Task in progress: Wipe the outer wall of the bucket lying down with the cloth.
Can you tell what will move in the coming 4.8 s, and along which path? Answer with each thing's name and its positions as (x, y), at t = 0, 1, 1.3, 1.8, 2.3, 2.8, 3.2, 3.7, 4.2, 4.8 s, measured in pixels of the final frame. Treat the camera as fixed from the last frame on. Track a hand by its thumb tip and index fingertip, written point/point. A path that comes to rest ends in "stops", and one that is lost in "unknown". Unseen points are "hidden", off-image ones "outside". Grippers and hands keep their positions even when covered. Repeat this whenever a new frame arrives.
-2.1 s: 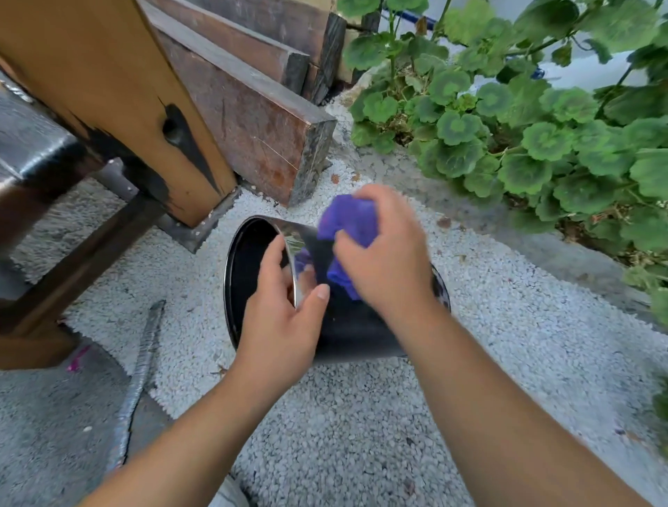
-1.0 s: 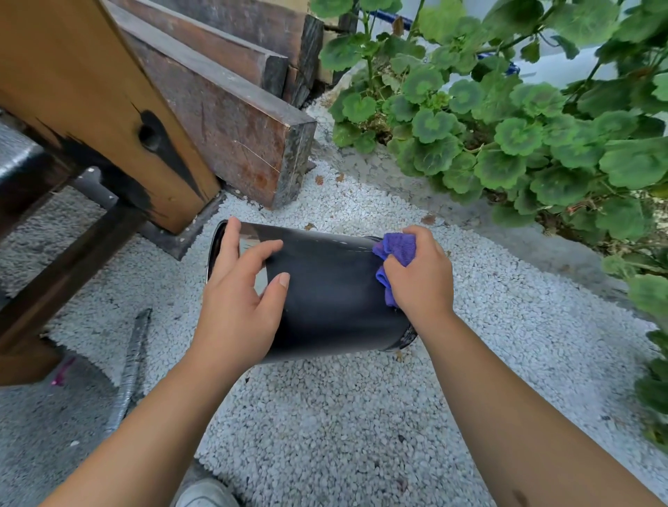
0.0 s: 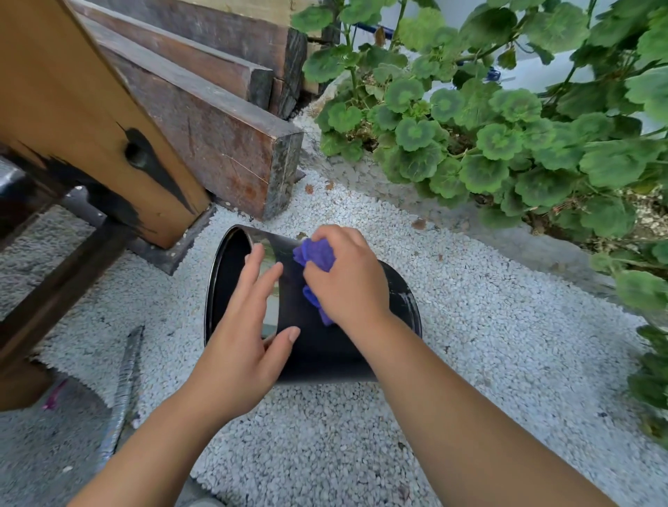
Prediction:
black bucket with chrome rim: (311, 308) (310, 304) (303, 310) (300, 314) (306, 315) (292, 318) (285, 321) stops
purple cloth: (315, 270) (348, 259) (328, 278) (419, 290) (386, 239) (309, 261) (285, 295) (281, 307) (289, 301) (276, 304)
left hand: (294, 327)/(284, 263) (274, 314)/(261, 250) (264, 328)/(256, 267) (246, 328)/(222, 259) (248, 315)/(245, 284) (266, 305)/(253, 248) (257, 279)/(267, 270) (233, 252)/(259, 277) (221, 254)/(249, 281) (216, 253)/(246, 283)
right hand: (314, 264)/(311, 241) (351, 243)/(356, 211) (328, 273)/(321, 251) (423, 273)/(435, 252) (380, 240)/(390, 214) (310, 243)/(318, 222) (309, 317)/(275, 261) (301, 313)/(289, 296) (323, 293)/(303, 281) (309, 357)/(282, 279)

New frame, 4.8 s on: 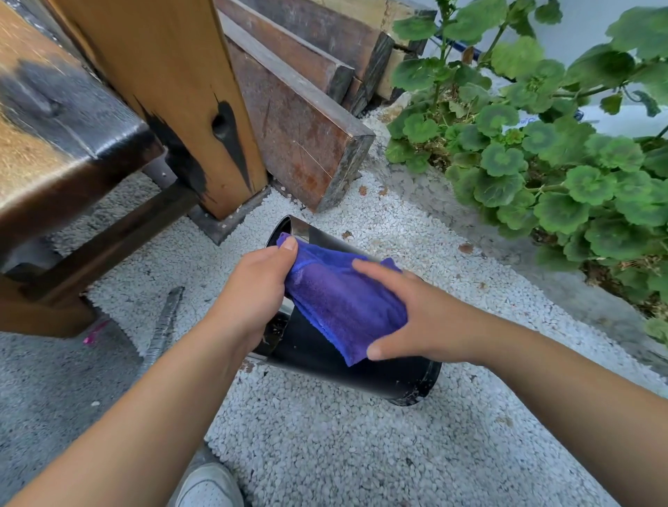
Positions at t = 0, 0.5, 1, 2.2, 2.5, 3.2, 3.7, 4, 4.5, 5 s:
black bucket with chrome rim: (347, 316) (346, 313) (352, 320) (349, 318) (353, 311) (358, 310) (359, 325) (347, 320) (352, 315) (353, 306)
purple cloth: (340, 297) (480, 288) (326, 302) (401, 276) (423, 316) (421, 294) (414, 294) (417, 306) (428, 315) (419, 344)
left hand: (293, 236)/(316, 270) (289, 237)/(304, 241) (299, 256)/(318, 266) (300, 273)/(313, 263) (302, 257)/(316, 253) (306, 310)/(316, 278) (320, 322)/(292, 223) (314, 336)/(309, 260) (336, 314)/(328, 242) (359, 278)/(319, 235)
right hand: (366, 355)/(348, 274) (474, 288)/(454, 260) (312, 265)/(326, 245) (398, 283)/(394, 267) (411, 334)/(410, 309) (415, 305)/(413, 289) (404, 284)/(397, 280) (400, 287)/(397, 281) (419, 309)/(417, 297) (408, 373)/(407, 340)

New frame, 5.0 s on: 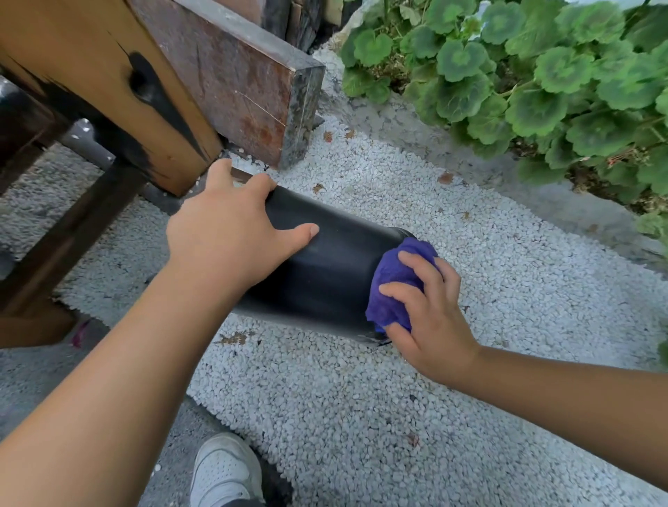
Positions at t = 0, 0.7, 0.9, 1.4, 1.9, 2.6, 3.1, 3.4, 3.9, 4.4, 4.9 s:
black bucket with chrome rim: (313, 257) (304, 243) (312, 246) (303, 249) (314, 250) (306, 256) (303, 270) (303, 282) (311, 278) (302, 287) (311, 269)
purple cloth: (397, 284) (394, 230) (401, 219) (385, 211) (406, 228) (396, 251) (401, 249) (390, 249) (407, 288) (391, 309) (418, 262)
left hand: (316, 226)/(268, 188) (251, 257)/(211, 180) (267, 244)/(226, 163) (274, 237)/(239, 173) (292, 226)/(262, 161) (267, 292)/(234, 221) (269, 264)/(270, 214) (278, 257)/(274, 214) (300, 246)/(289, 210) (261, 351)/(250, 293) (263, 212)/(259, 165)
right hand: (389, 316)/(383, 282) (388, 254)/(381, 220) (394, 233)/(384, 201) (374, 225)/(372, 192) (402, 256)/(392, 225) (396, 284)/(385, 262) (393, 257)/(389, 235) (387, 259)/(385, 206) (410, 310)/(402, 260) (394, 330)/(387, 283) (408, 261)/(404, 229)

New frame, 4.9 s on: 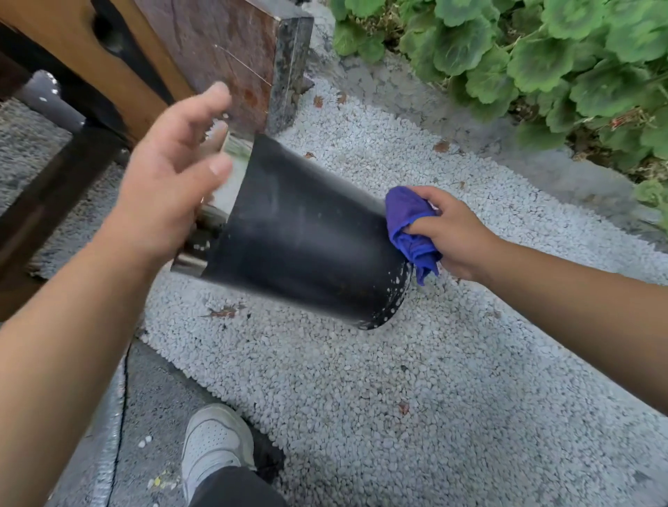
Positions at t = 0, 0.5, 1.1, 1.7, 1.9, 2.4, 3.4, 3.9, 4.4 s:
black bucket with chrome rim: (297, 232) (296, 225) (296, 223) (293, 214) (300, 211) (307, 203) (303, 180) (286, 242) (304, 238)
purple cloth: (411, 230) (405, 224) (395, 287) (425, 225) (415, 208) (419, 217) (391, 214) (394, 229) (402, 274)
left hand: (242, 167)/(237, 116) (264, 194)/(270, 157) (269, 196)/(267, 149) (242, 184)/(236, 111) (257, 215)/(260, 156) (288, 199)/(305, 147) (237, 184)/(203, 93) (261, 213)/(259, 157) (287, 198)/(299, 160)
right hand: (401, 229)/(397, 196) (396, 222)/(385, 190) (381, 303)/(399, 248) (411, 222)/(419, 184) (403, 202)/(407, 166) (413, 222)/(417, 169) (399, 237)/(374, 198) (395, 240)/(382, 196) (399, 291)/(402, 239)

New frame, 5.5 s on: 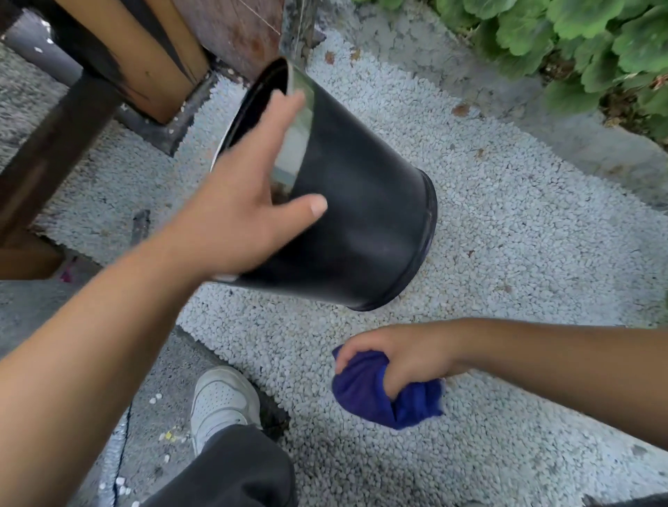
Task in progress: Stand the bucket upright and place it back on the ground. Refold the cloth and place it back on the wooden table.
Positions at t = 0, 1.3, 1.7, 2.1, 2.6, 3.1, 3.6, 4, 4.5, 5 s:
black bucket with chrome rim: (326, 193) (358, 146) (350, 122) (347, 107) (349, 96) stops
purple cloth: (384, 391) (496, 211) (463, 203) (443, 199) (402, 235) (362, 274) (359, 277) (361, 269) (355, 216) (334, 307)
left hand: (322, 197)/(299, 94) (263, 170)/(264, 163) (250, 97)/(251, 115) (230, 80)/(249, 82) (324, 213)/(330, 209) (365, 227)/(381, 224) (326, 283)/(363, 239) (324, 278)/(356, 251) (322, 265)/(328, 251) (330, 301)/(353, 263)
right hand: (388, 394)/(341, 374) (452, 175)/(466, 193) (424, 150)/(429, 177) (415, 134)/(407, 169) (405, 195)/(380, 180) (373, 243)/(349, 214) (393, 255)/(377, 247) (371, 265)/(367, 263) (384, 192)/(372, 186) (402, 247)/(396, 284)

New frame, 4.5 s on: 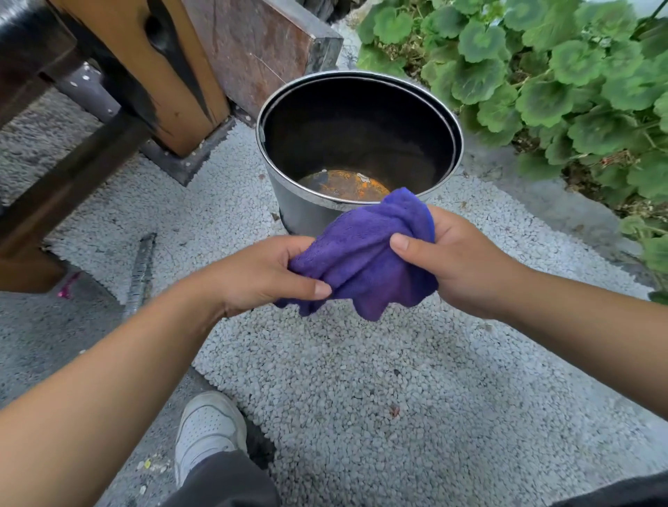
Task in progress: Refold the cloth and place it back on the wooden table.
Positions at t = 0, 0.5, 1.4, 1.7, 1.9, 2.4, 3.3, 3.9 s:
purple cloth: (363, 254) (341, 331) (352, 289) (358, 272) (368, 273) (382, 228) hidden hidden
left hand: (331, 294)/(336, 282) (341, 325)/(358, 295) (305, 290)/(309, 281) (317, 285)/(303, 222) (309, 277)/(318, 266) (311, 182)/(314, 184) unknown
right hand: (389, 237)/(379, 231) (398, 284)/(389, 318) (392, 287)/(389, 262) (403, 283)/(395, 243) (410, 279)/(401, 252) (448, 203)/(447, 187) unknown

